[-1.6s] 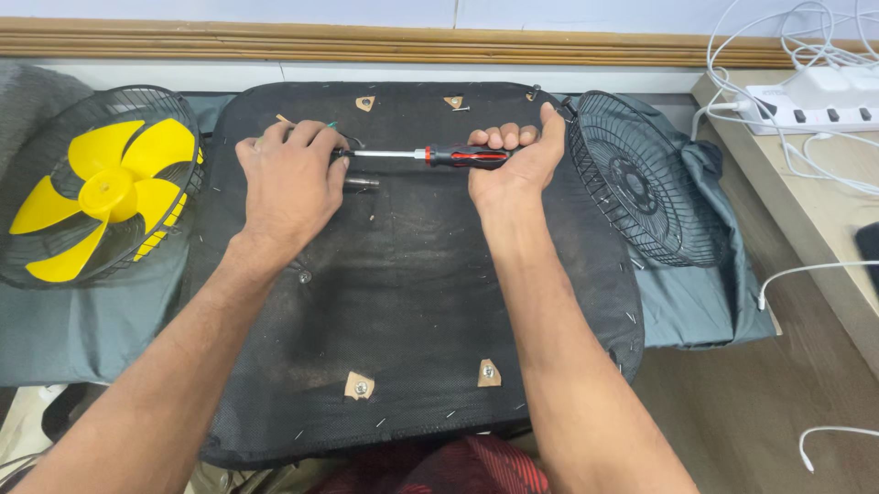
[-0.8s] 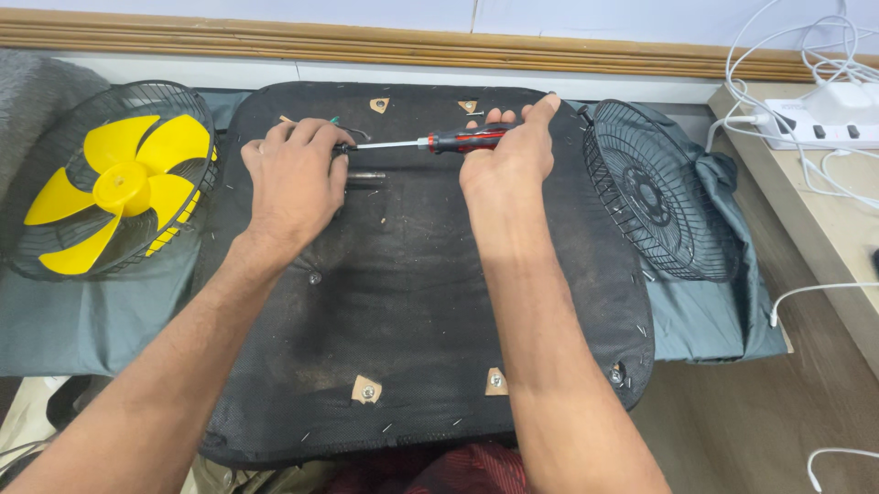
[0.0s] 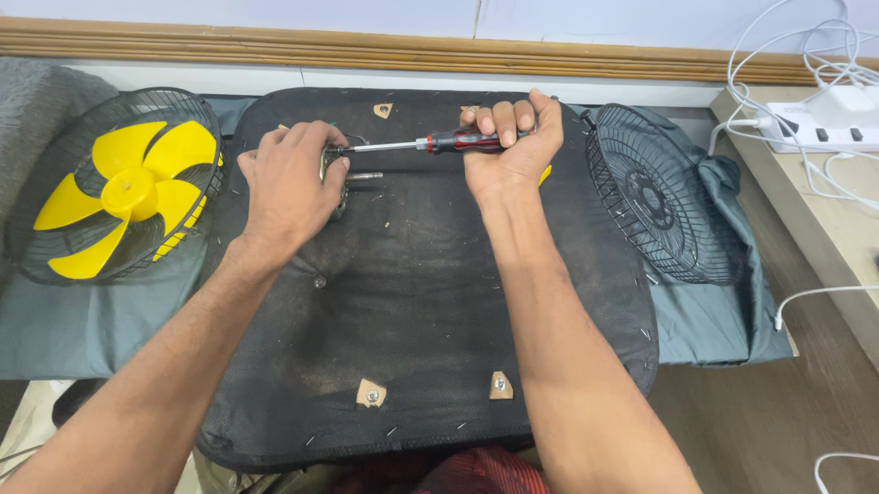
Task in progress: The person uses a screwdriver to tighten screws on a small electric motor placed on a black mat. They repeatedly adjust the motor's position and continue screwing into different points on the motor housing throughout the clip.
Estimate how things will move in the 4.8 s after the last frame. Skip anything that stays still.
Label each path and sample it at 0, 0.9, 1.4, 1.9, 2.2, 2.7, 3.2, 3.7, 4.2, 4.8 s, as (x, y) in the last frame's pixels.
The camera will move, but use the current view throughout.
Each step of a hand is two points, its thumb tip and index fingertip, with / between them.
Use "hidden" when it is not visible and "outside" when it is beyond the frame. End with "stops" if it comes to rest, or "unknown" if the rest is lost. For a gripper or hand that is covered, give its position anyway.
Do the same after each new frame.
right hand: (540, 89)/(530, 126) (489, 127)/(483, 116) (498, 103)/(493, 143) (483, 128)/(484, 122) (474, 137)/(481, 117) (496, 105)/(489, 132) (488, 118)/(497, 137) (481, 129)/(494, 118) (555, 106)/(530, 151) (545, 126)/(529, 161)

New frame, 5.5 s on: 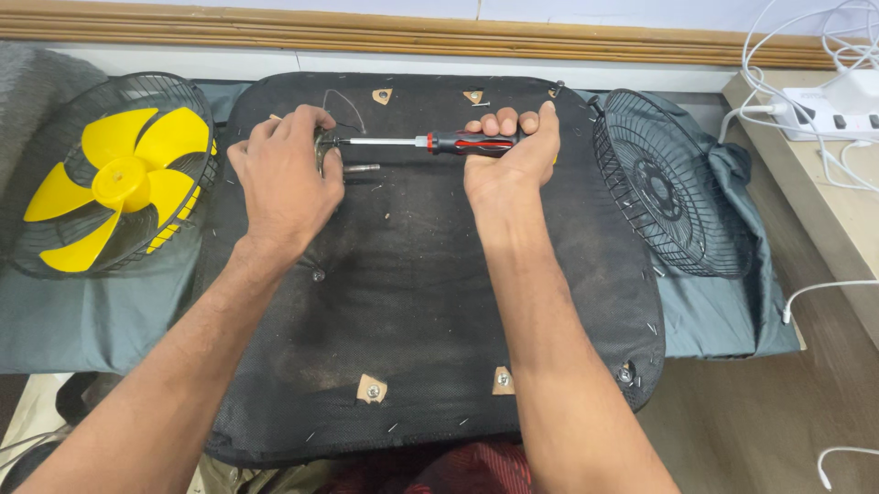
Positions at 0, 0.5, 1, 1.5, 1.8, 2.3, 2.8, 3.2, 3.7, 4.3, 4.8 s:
left hand: (333, 157)/(323, 125) (335, 155)/(335, 137) (338, 152)/(341, 136) (340, 156)/(344, 143) (333, 152)/(333, 136) (330, 156)/(329, 134) (346, 160)/(333, 141) (341, 163)/(330, 143) (327, 162)/(326, 141) (327, 166)/(323, 142) (321, 172)/(297, 125)
right hand: (550, 108)/(529, 132) (542, 115)/(511, 121) (534, 102)/(520, 129) (535, 96)/(507, 109) (523, 89)/(500, 121) (499, 73)/(495, 116) (495, 97)/(485, 128) (482, 122)/(495, 128) (500, 101)/(496, 142) (487, 132)/(495, 127) (499, 96)/(489, 135)

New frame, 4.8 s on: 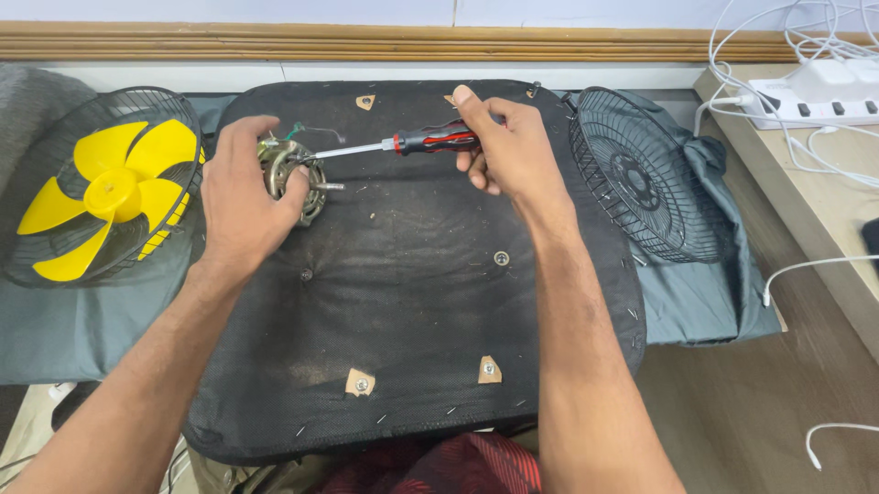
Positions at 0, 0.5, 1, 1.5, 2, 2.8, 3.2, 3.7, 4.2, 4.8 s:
red and black screwdriver: (408, 143) (406, 139) (420, 148) (463, 154) (455, 167) (442, 176) (439, 172) (438, 172) (432, 173) (431, 154)
small metal electric motor: (286, 180) (286, 170) (291, 166) (297, 169) (297, 170) (304, 183) (304, 179) stops
left hand: (297, 170)/(272, 126) (328, 169)/(282, 135) (338, 197)/(308, 128) (325, 202)/(310, 118) (324, 203)/(272, 130) (338, 178)/(337, 157) (349, 169)/(343, 157) (351, 168)/(347, 155) (335, 173)/(331, 149) (344, 158)/(334, 145)
right hand: (460, 91)/(455, 130) (442, 122)/(453, 121) (464, 130)/(471, 139) (515, 153)/(504, 167) (508, 156)/(497, 170) (493, 160)/(486, 174) (493, 157)/(484, 174) (488, 155)/(478, 173) (492, 140)/(481, 180) (493, 118)/(489, 156)

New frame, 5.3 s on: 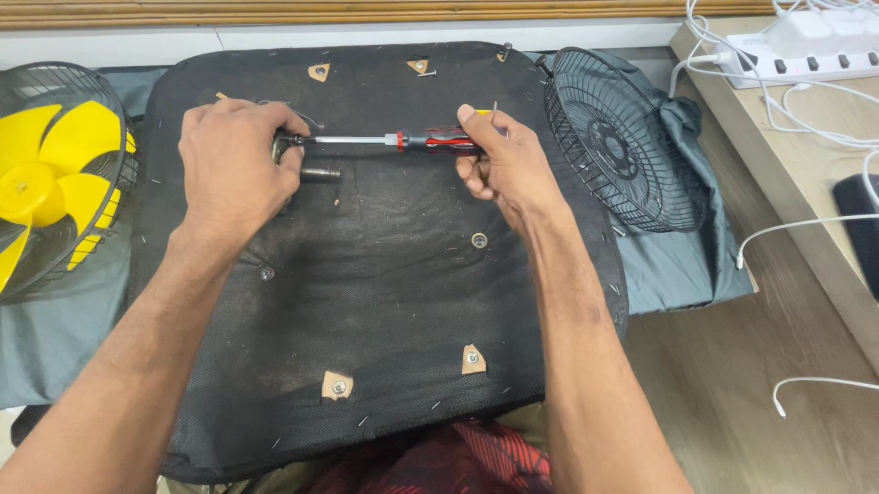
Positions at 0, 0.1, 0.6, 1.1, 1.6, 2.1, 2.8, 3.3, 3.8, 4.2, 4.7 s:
red and black screwdriver: (408, 140) (408, 139) (407, 146) (394, 140) (389, 137) (389, 184) (382, 165) (388, 172) (389, 170) (393, 178) (396, 155)
left hand: (297, 151)/(299, 132) (303, 151)/(301, 133) (297, 156)/(289, 134) (278, 143)/(277, 126) (269, 135)/(267, 117) (277, 148)/(282, 129) stops
right hand: (466, 110)/(466, 136) (462, 111)/(463, 129) (473, 103)/(471, 148) (456, 108)/(457, 144) (446, 114)/(448, 133) (414, 192)/(411, 217) (404, 193)/(407, 161) (408, 184)/(420, 177) (406, 197)/(422, 161) (411, 183)/(407, 196) (407, 169)/(422, 125)

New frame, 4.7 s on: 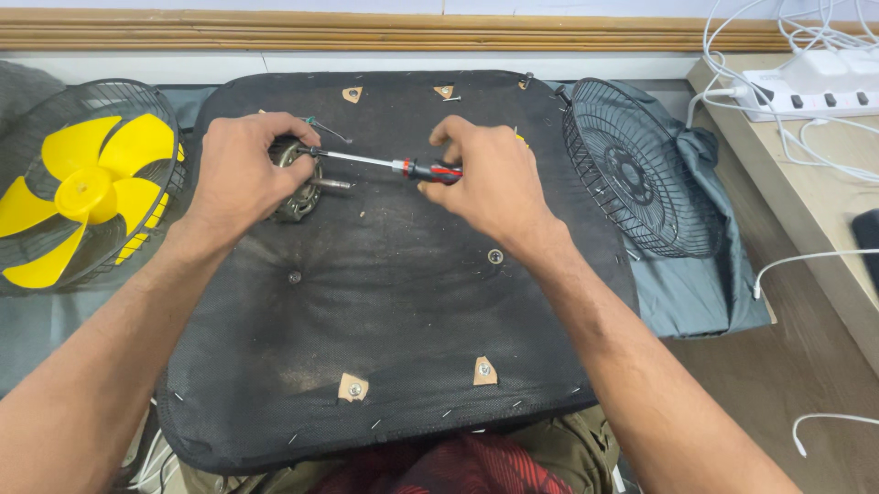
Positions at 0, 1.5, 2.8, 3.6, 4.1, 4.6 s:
red and black screwdriver: (413, 167) (408, 197) (414, 148) (410, 163) (413, 163) (412, 146)
right hand: (423, 181)/(438, 141) (416, 207)/(433, 229) (440, 135)/(467, 119) (453, 188)/(460, 155) (470, 138)/(472, 168) (466, 168)/(471, 140)

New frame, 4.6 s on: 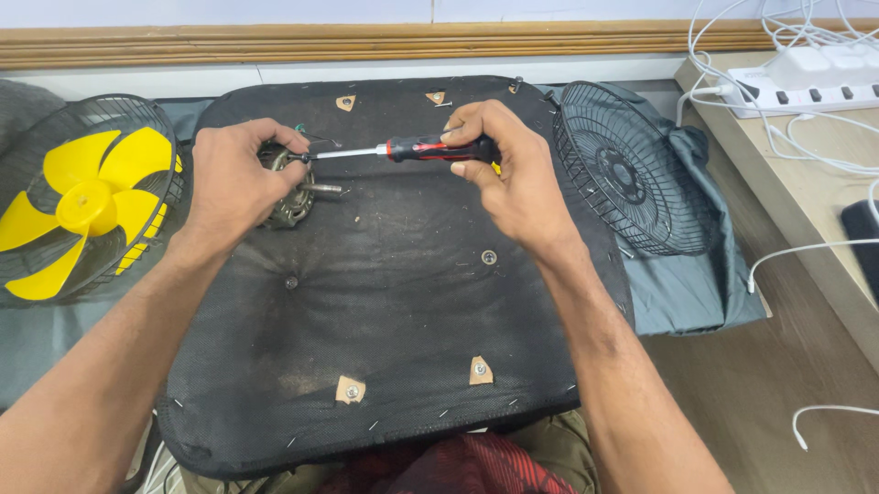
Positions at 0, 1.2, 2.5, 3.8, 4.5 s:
red and black screwdriver: (401, 148) (411, 155) (443, 266) (420, 268) (435, 294)
small metal electric motor: (280, 184) (285, 185) (417, 179) (388, 173) (352, 160)
left hand: (299, 164)/(299, 144) (313, 167)/(310, 151) (382, 173)/(375, 145) (360, 138)/(347, 161) (366, 167)/(345, 179)
right hand: (454, 168)/(457, 141) (451, 162)/(462, 139) (423, 200)/(445, 195) (394, 210)/(418, 194) (425, 202)/(408, 221)

